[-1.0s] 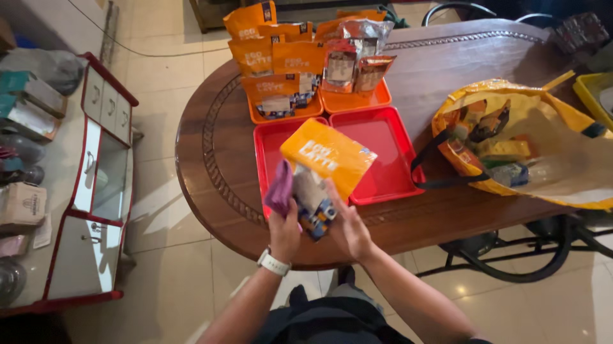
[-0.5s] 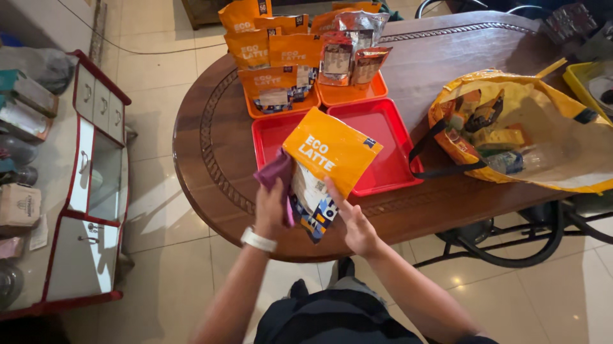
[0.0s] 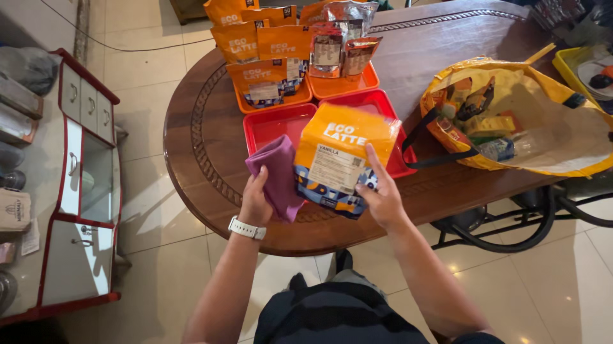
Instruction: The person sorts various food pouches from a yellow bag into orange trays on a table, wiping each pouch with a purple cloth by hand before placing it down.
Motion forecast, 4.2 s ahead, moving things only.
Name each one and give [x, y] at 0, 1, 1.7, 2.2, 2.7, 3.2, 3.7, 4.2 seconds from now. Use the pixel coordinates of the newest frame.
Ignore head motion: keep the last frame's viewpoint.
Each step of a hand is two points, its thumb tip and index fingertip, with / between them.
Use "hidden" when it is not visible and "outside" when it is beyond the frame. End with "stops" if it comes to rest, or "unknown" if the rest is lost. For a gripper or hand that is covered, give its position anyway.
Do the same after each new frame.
orange Eco Latte pouch: [343, 159] [340, 141] [346, 123] [372, 118] [377, 117] [366, 124] [360, 118] [380, 118]
purple cloth: [276, 175] [275, 144] [343, 159] [361, 126] [362, 133] [363, 127] [363, 129] [363, 132]
left hand: [263, 167]/[274, 157] [298, 148]/[296, 142] [365, 171]/[360, 143] [371, 137]/[361, 117] [372, 144]/[362, 123] [380, 136]/[364, 110] [380, 140]/[365, 108] [375, 144]/[363, 116]
right hand: [359, 188]/[368, 147] [377, 169]/[359, 149] [395, 148]/[354, 137] [410, 148]/[367, 137] [418, 140]/[376, 126] [410, 150]/[370, 135] [410, 141]/[358, 144] [436, 133]/[373, 128]

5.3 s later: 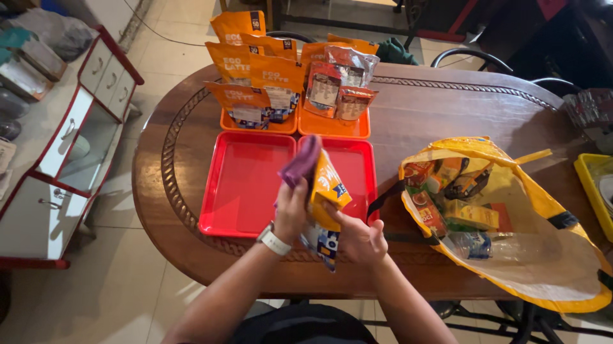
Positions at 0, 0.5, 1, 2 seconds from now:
orange Eco Latte pouch: [326, 201] [318, 200] [330, 186] [318, 198]
purple cloth: [301, 165] [297, 174] [309, 184] [296, 179]
left hand: [303, 179]/[310, 161] [300, 187]/[307, 170] [318, 199]/[316, 170] [297, 192]/[305, 171]
right hand: [384, 223]/[323, 209] [369, 230]/[317, 207] [359, 235]/[319, 196] [368, 223]/[318, 188]

